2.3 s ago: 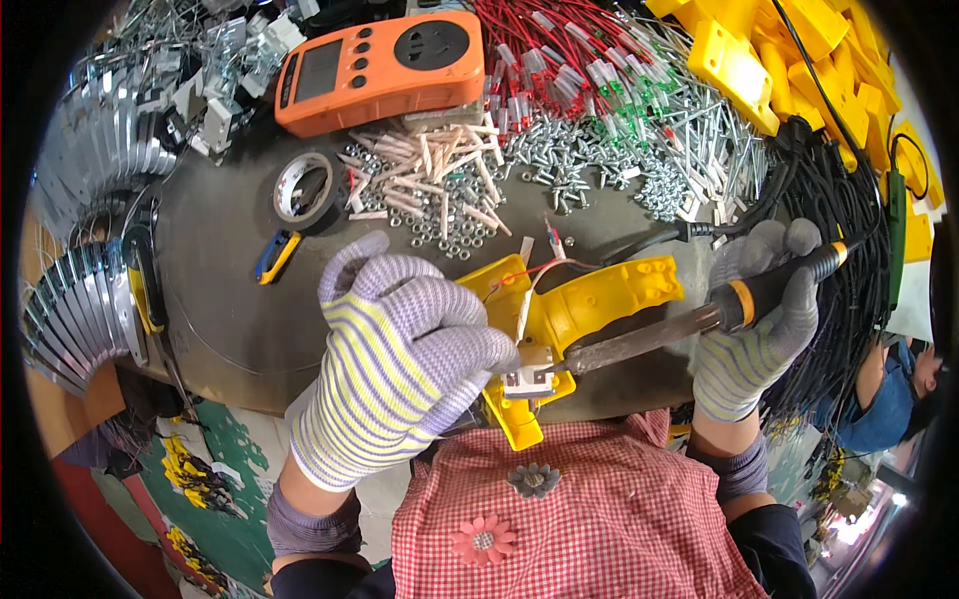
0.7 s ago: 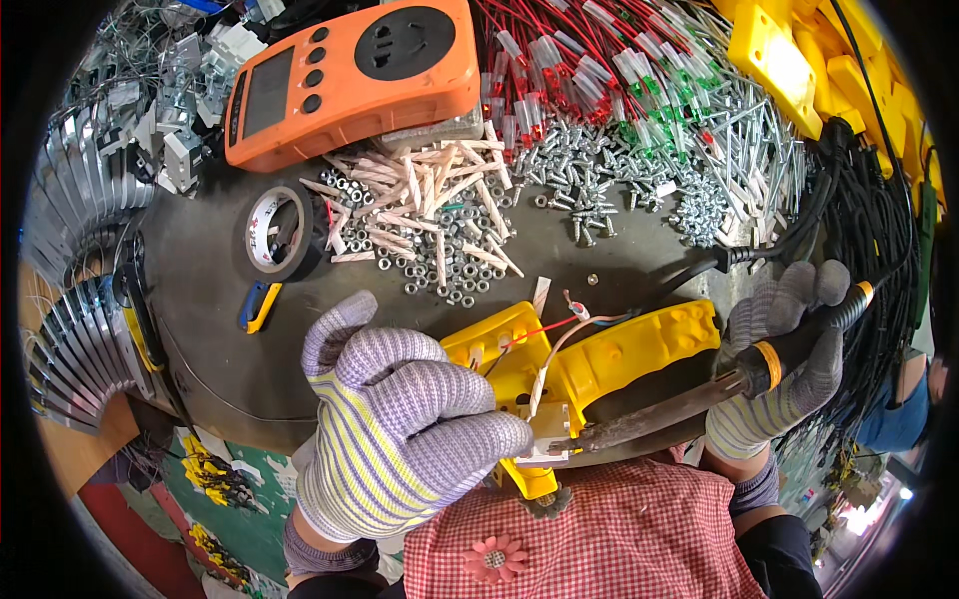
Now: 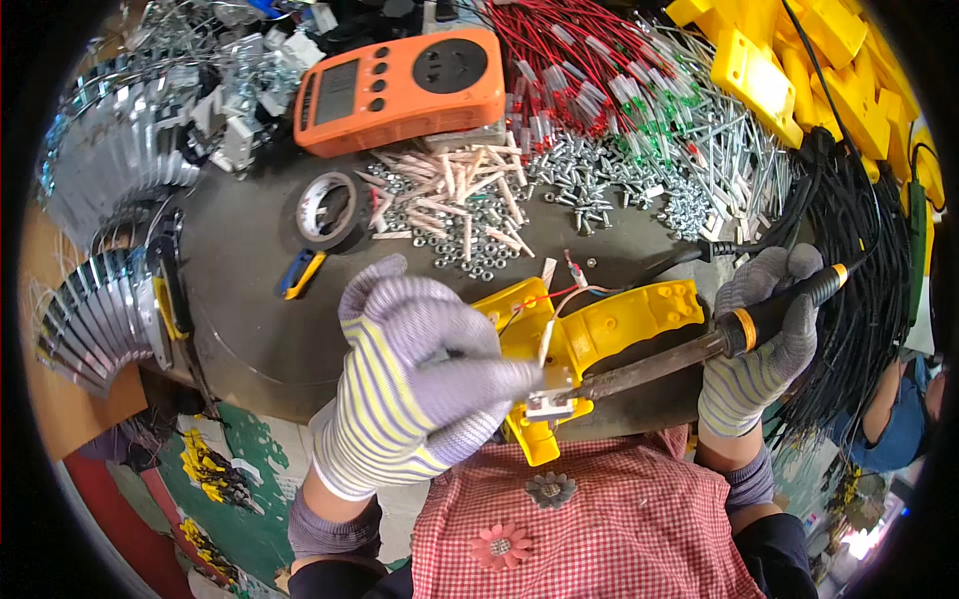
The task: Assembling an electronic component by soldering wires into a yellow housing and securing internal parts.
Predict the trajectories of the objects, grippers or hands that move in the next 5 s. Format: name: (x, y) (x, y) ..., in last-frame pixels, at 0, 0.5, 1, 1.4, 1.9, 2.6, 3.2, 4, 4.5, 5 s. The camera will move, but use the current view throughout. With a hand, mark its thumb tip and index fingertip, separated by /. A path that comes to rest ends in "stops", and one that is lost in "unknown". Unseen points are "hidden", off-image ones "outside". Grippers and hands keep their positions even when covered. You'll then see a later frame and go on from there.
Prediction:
thin solder wire: (247, 364) (223, 358) (266, 377) (270, 356) (252, 392) stops
left hand: (506, 413)/(496, 377) (350, 364)/(358, 335) (446, 412)/(461, 392) (490, 401)/(508, 373) (358, 260)/(366, 220) (500, 345)/(565, 287) (516, 355)/(579, 267) (504, 326)/(540, 225) (546, 331)/(591, 201) (463, 341)/(512, 225)
right hand: (804, 308)/(798, 251) (795, 288)/(791, 250) (808, 321)/(795, 271) (801, 328)/(798, 271) (788, 333)/(793, 275) (791, 337)/(781, 280) (792, 337)/(788, 279) (795, 329)/(791, 277) (794, 319)/(788, 274) (792, 326)/(791, 274)

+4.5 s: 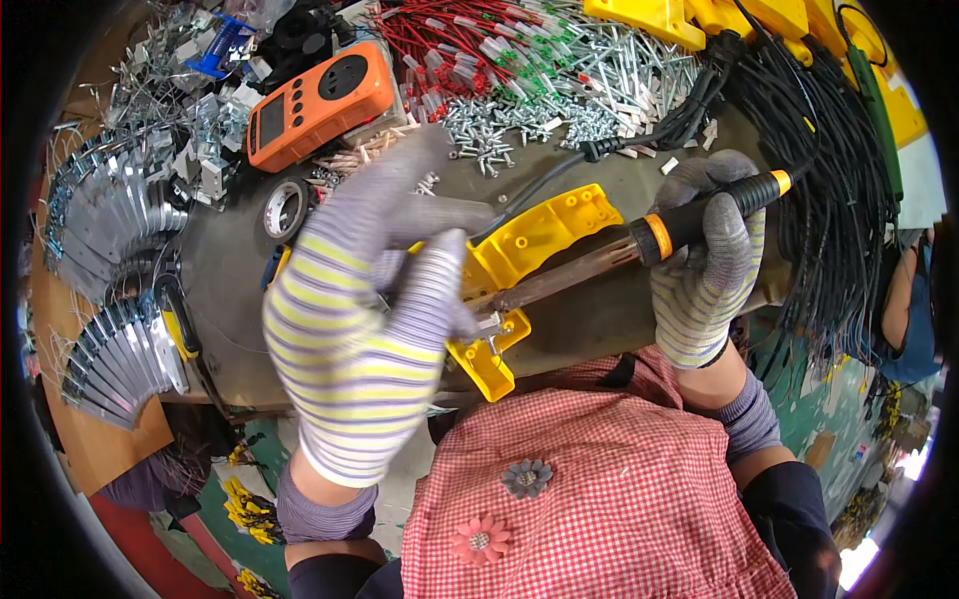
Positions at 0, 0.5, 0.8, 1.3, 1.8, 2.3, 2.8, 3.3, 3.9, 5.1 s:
soldering iron with black and orange handle: (634, 247) (633, 246) (634, 245) (632, 247) (643, 247) (640, 249) (643, 247) (647, 242) (659, 246) (661, 261)
left hand: (434, 246)/(423, 128) (396, 287)/(398, 175) (421, 232)/(434, 132) (426, 227)/(442, 161) (363, 188)/(383, 150) (461, 288)/(478, 246) (451, 325)/(469, 294) (455, 308)/(468, 281) (456, 301)/(472, 278) (466, 310)/(462, 285)
right hand: (724, 194)/(716, 162) (722, 200)/(715, 158) (725, 198)/(715, 160) (724, 192)/(713, 156) (727, 203)/(718, 163) (726, 205)/(716, 158) (727, 211)/(716, 166) (732, 201)/(716, 159) (751, 210)/(732, 158) (767, 226)/(764, 165)

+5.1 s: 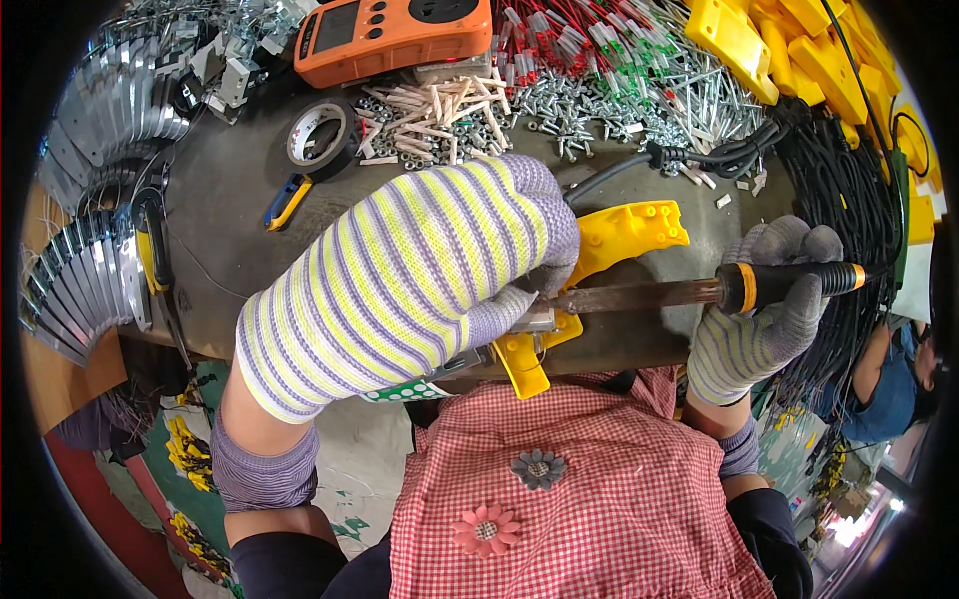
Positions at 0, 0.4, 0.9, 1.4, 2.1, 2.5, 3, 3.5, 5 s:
soldering iron with black and orange handle: (710, 289) (723, 285) (710, 279) (732, 278) (731, 279) (733, 281) (733, 276) (751, 3) outside
black power cord: (658, 156) (659, 157) (658, 157) (658, 157) (655, 160) (656, 161) (653, 155) (646, 163) (747, 151)
left hand: (525, 297)/(535, 270) (526, 299)/(536, 277) (527, 304)/(540, 276) (517, 318)/(538, 287) (514, 326)/(545, 284) (503, 315)/(529, 274) (491, 306)/(515, 265) (519, 328)/(529, 305) (522, 356)/(560, 330)
right hand: (814, 285)/(816, 231) (820, 280)/(814, 221) (809, 266)/(801, 215) (815, 247)/(797, 205) (808, 247)/(794, 210) (809, 249)/(795, 211) (816, 242)/(799, 207) (750, 15)/outside (567, 298)/(551, 265)

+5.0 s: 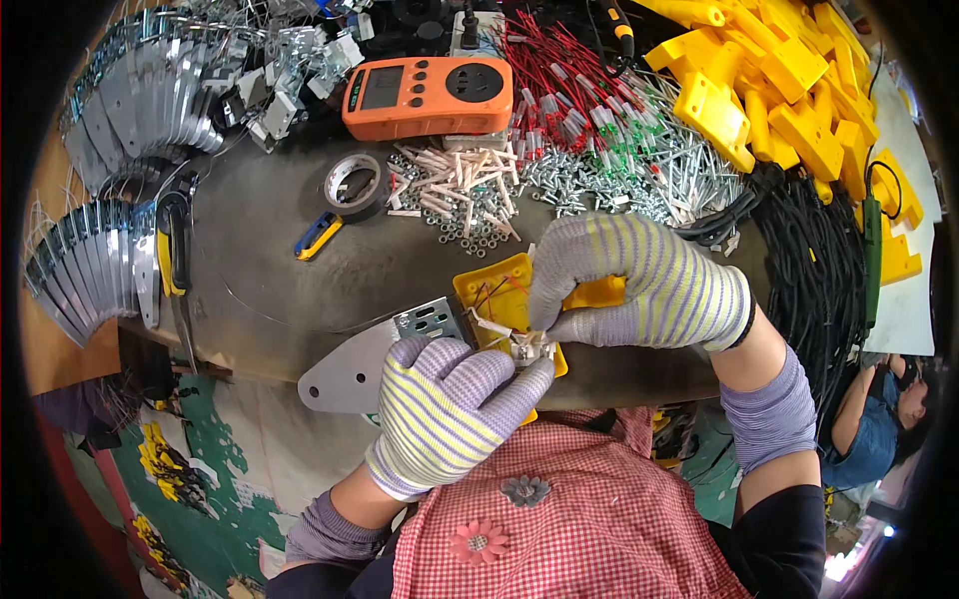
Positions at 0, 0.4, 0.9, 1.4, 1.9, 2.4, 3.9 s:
white switch block with wires: (530, 347) (536, 347) (536, 342) (548, 342) stops
left hand: (513, 392)/(548, 369) (525, 392)/(551, 370) (527, 397)/(552, 368) (543, 384)/(548, 364) (540, 387)/(545, 368) (534, 412)/(558, 375) (552, 386)/(546, 360)
right hand: (556, 341)/(544, 314) (571, 326)/(566, 303) (563, 313)/(558, 290) (568, 328)/(555, 293) (564, 333)/(560, 298) (563, 340)/(569, 301) (574, 347)/(570, 307)

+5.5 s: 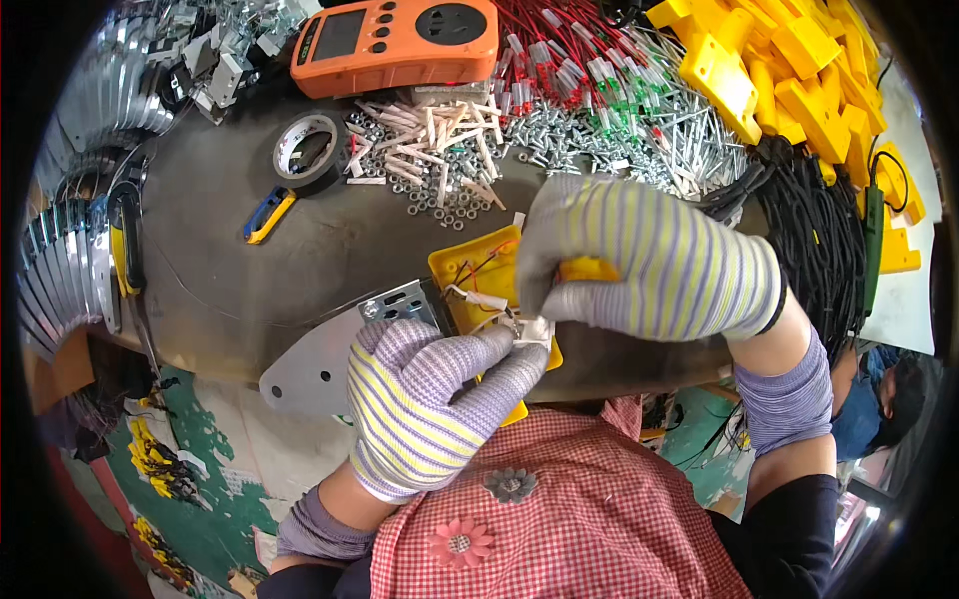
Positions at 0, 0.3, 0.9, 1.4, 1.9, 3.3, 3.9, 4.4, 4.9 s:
white switch block with wires: (530, 331) (527, 337) (529, 342) (515, 341) (498, 344) stops
left hand: (516, 385)/(539, 360) (506, 386)/(531, 364) (460, 301)/(445, 261) (459, 314)/(469, 292) (452, 325)/(454, 302) (475, 330)/(479, 305) (480, 287)/(478, 279) (471, 305)/(458, 295) (469, 316)/(482, 293)
right hand: (552, 313)/(543, 294) (547, 334)/(542, 315) (513, 328)/(488, 279) (520, 383)/(532, 346) (518, 369)/(510, 351) (519, 366)/(524, 351) (510, 369)/(529, 346) stops

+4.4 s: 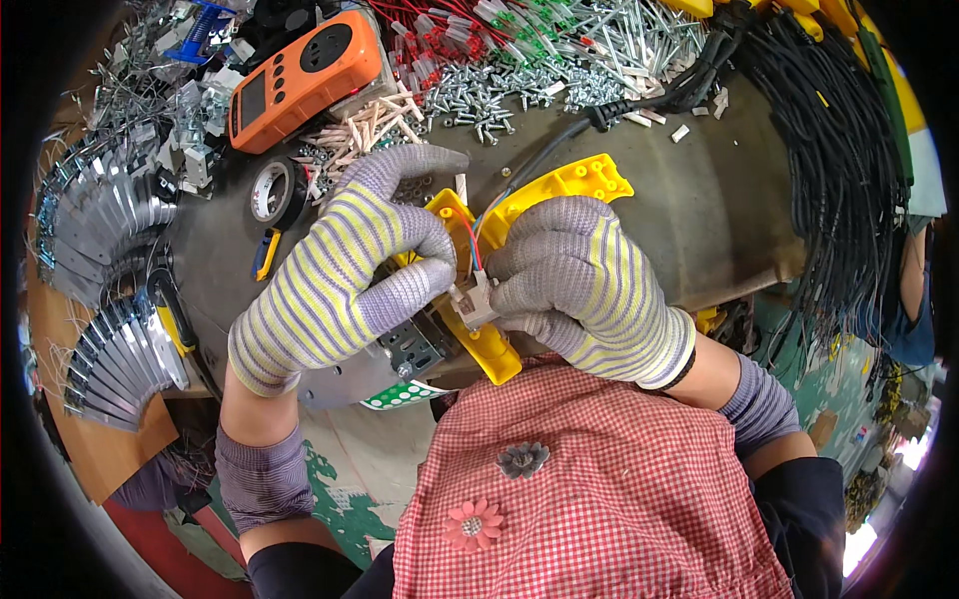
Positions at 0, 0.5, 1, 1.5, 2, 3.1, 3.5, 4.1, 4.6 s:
yellow housing with metal plate: (465, 259) (465, 259) (465, 259) (465, 259) (465, 259) (476, 280) (477, 273) (482, 263) (480, 271)
white switch block with wires: (477, 304) (475, 304) (479, 308) (480, 309) (489, 318) (493, 324) (502, 311) (509, 295) (510, 323)
left hand: (429, 276)/(422, 271) (443, 287)/(445, 262) (450, 312)/(445, 278) (443, 294)/(444, 257) (460, 312)/(446, 289) (469, 368)/(442, 304) (470, 365)/(458, 299) (483, 362)/(472, 282) (487, 349)/(460, 265)
right hand: (502, 331)/(501, 305) (496, 329)/(500, 303) (496, 329)/(501, 307) (498, 331)/(499, 300) (502, 338)/(499, 317) (531, 334)/(508, 293) (545, 329)/(498, 279) (534, 318)/(511, 261) (547, 339)/(516, 303)

